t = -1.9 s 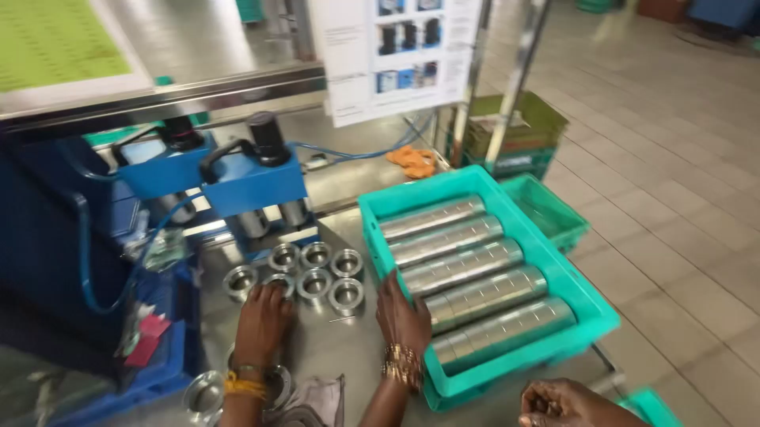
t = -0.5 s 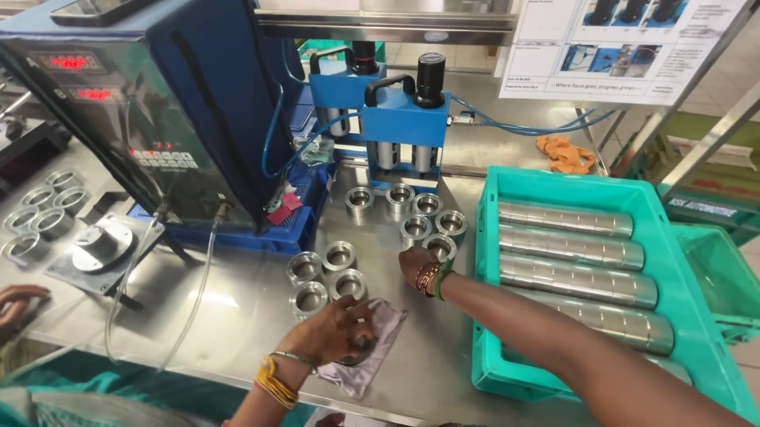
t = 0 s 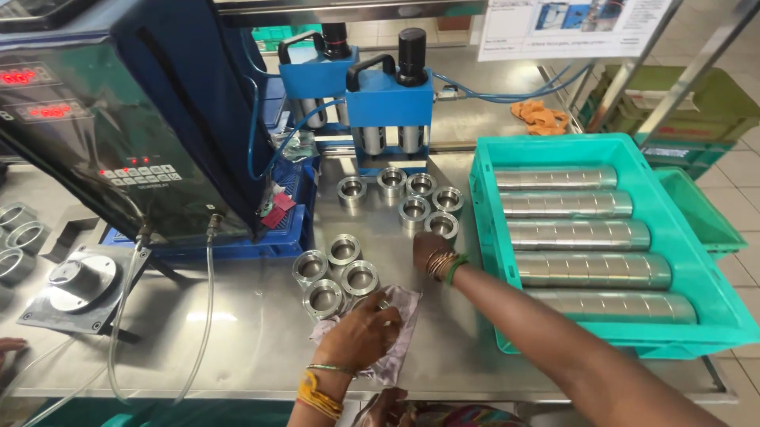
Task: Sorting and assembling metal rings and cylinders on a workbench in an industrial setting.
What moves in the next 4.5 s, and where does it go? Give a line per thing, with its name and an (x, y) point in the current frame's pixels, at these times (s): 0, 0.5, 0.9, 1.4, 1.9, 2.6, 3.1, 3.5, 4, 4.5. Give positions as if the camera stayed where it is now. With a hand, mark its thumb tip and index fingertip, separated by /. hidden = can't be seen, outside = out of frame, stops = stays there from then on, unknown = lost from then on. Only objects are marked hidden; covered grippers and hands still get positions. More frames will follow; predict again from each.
thin metal pin: hidden (468, 280) (497, 315) (512, 213) (474, 255) (444, 292) hidden hidden hidden hidden
machined steel ring: (442, 228) (442, 228) (442, 228) (442, 228) (439, 269) (439, 287) stops
left hand: (388, 339)/(389, 340) (454, 357)/(441, 338) (482, 324)/(488, 334) (469, 284)/(452, 275) (449, 288)/(440, 268) (440, 315)/(416, 266) (439, 319)/(422, 283) (447, 337)/(436, 295) (447, 333)/(435, 294) (448, 324)/(436, 292)
right hand: (420, 252)/(423, 251) (476, 262)/(471, 264) (493, 297)/(489, 299) (498, 219)/(495, 222) (476, 253)/(474, 255) (442, 291)/(444, 292) (438, 284)/(436, 286) (432, 263)/(434, 261) (428, 268)/(428, 269) (454, 276)/(453, 279)

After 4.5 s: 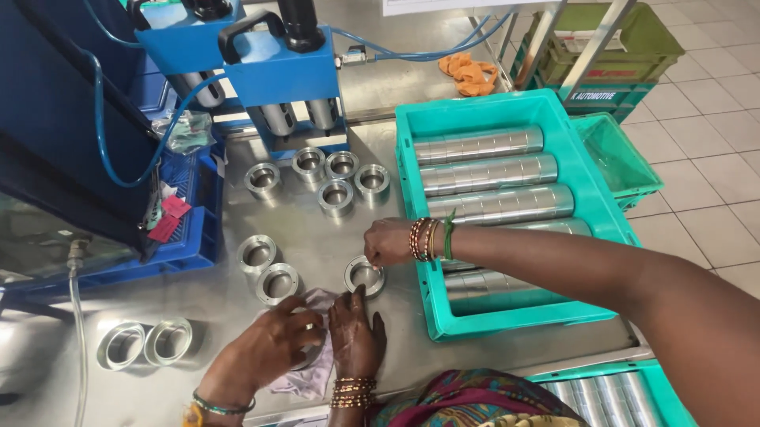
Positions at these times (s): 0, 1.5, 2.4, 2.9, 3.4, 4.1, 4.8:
machined steel ring: (365, 276) (323, 313) (301, 322) (328, 273) (297, 271) stops
left hand: (377, 318)/(361, 285) (352, 316)/(302, 294) (333, 322)/(295, 292) (353, 277)/(322, 251) (400, 265)/(382, 252) (375, 252)/(364, 248) (391, 237)/(382, 229)
right hand: (379, 265)/(378, 267) (376, 229)/(375, 225) (375, 217)/(375, 221) (374, 212)/(375, 215) (339, 198)/(337, 198) (331, 180)/(330, 181) (321, 179)/(323, 183)

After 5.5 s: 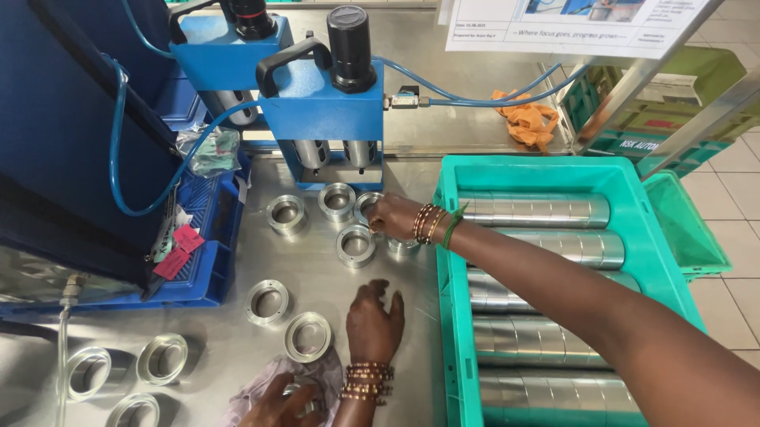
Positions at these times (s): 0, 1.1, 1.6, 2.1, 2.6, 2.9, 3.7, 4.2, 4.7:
thin metal pin: hidden (380, 227) (371, 233) hidden hidden hidden hidden hidden (400, 231)
machined steel ring: (355, 246) (380, 338) (291, 415) (304, 410) (332, 284) (324, 283) stops
machined steel ring: (401, 243) (401, 243) (401, 243) (401, 243) (401, 243) (401, 243) (401, 243) (406, 235) (405, 295)
left hand: (397, 294)/(384, 281) (405, 350)/(357, 322) (314, 425)/(275, 377) (339, 407)/(296, 364) (360, 291)/(328, 258) (390, 281)/(365, 259) (418, 272)/(405, 258) (428, 267)/(411, 238) (407, 292)/(401, 293)
right hand: (370, 231)/(371, 229) (368, 230)/(368, 231) (362, 237)/(365, 239) (385, 216)/(385, 217) (387, 221)/(389, 221) (393, 222)/(402, 221) (414, 210)/(419, 205) (417, 209)/(422, 209) (407, 240)/(406, 240)

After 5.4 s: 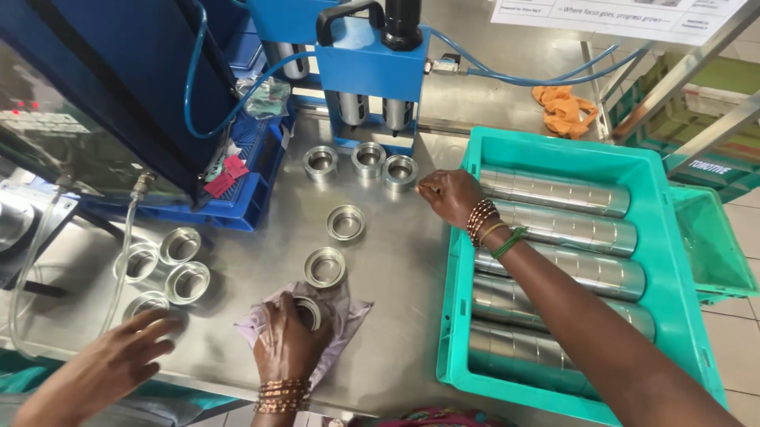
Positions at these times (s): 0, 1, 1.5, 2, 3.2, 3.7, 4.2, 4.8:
thin metal pin: (417, 187) (422, 190) (426, 191) hidden hidden (355, 238) hidden hidden
machined steel ring: (346, 223) (346, 223) (335, 227) (246, 242) (156, 283) stops
machined steel ring: (305, 314) (253, 268) (230, 254) (201, 265) (107, 315) stops
machined steel ring: (368, 158) (368, 158) (368, 158) (357, 156) (352, 235) (358, 231) stops
left hand: (336, 317)/(289, 292) (276, 271)/(251, 248) (347, 260)/(334, 230) (262, 277)/(246, 252) (217, 305)/(198, 281) (243, 299)/(238, 278) (244, 302)/(240, 281) (246, 303)/(242, 284)
right hand: (418, 190)/(418, 188) (421, 193)/(423, 192) (426, 192)/(426, 190) (356, 176)/(357, 171) (341, 239)/(342, 237) (347, 238)/(351, 234) (329, 233)/(331, 234) (307, 247)/(307, 245)

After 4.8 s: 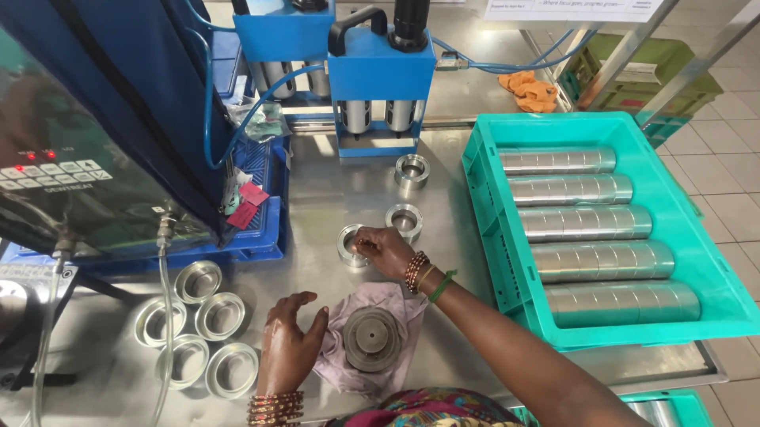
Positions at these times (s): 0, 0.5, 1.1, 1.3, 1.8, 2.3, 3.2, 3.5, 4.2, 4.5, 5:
thin metal pin: hidden (354, 223) (377, 227) (386, 229) (434, 252) (439, 273) (424, 216) (419, 212) (409, 204) (405, 200) (423, 232)
machined steel ring: (354, 244) (354, 244) (351, 245) (347, 256) (323, 256) (367, 333) (377, 333) (316, 310) (261, 318) (258, 325) (258, 325)
left hand: (324, 312)/(311, 296) (348, 283)/(338, 268) (369, 269)/(360, 255) (351, 269)/(347, 263) (346, 270)/(309, 249) (389, 354)/(353, 309) (400, 348)/(378, 296) (344, 316)/(313, 280) (286, 317)/(261, 293) (301, 286)/(284, 274) (414, 251)/(409, 225)
right hand: (355, 249)/(354, 248) (348, 225)/(355, 225) (346, 222)/(352, 223) (378, 229)/(382, 232) (432, 256)/(431, 259) (439, 272)/(439, 275) (422, 211)/(426, 213) (418, 217)/(420, 216) (400, 220)/(397, 219) (402, 202)/(406, 203) (400, 201)/(401, 202)

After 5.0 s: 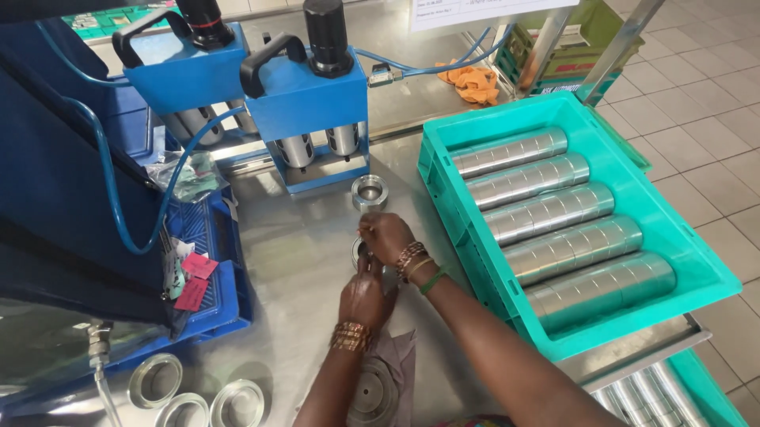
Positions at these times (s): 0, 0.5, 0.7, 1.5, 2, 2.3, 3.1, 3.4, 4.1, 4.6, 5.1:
thin metal pin: (393, 255) (419, 283) (418, 280) (413, 288) (414, 293) (411, 292) hidden hidden (405, 265) (402, 278) (378, 278)
machined steel ring: (368, 253) (344, 286) (344, 279) (372, 390) (374, 389) (368, 391) (263, 367) (261, 362) (264, 366) (273, 376) (273, 376)
machined steel ring: (369, 192) (369, 192) (369, 192) (369, 192) (369, 192) (369, 192) (367, 198) (359, 194) (382, 286) stops
left hand: (387, 283)/(376, 256) (358, 281)/(335, 279) (369, 296)/(323, 279) (396, 407)/(369, 365) (390, 403)/(362, 356) (401, 400)/(371, 350) (297, 367)/(253, 338) (293, 364)/(247, 334) (293, 365)/(246, 339) (328, 356)/(289, 327) (316, 369)/(290, 348)
right hand: (361, 230)/(363, 230) (416, 279)/(420, 285) (418, 279)/(422, 285) (413, 288)/(416, 293) (415, 291)/(418, 297) (411, 289)/(415, 295) (379, 202)/(379, 198) (370, 218)/(370, 207) (405, 264)/(407, 266) (402, 280)/(404, 282) (378, 279)/(381, 277)

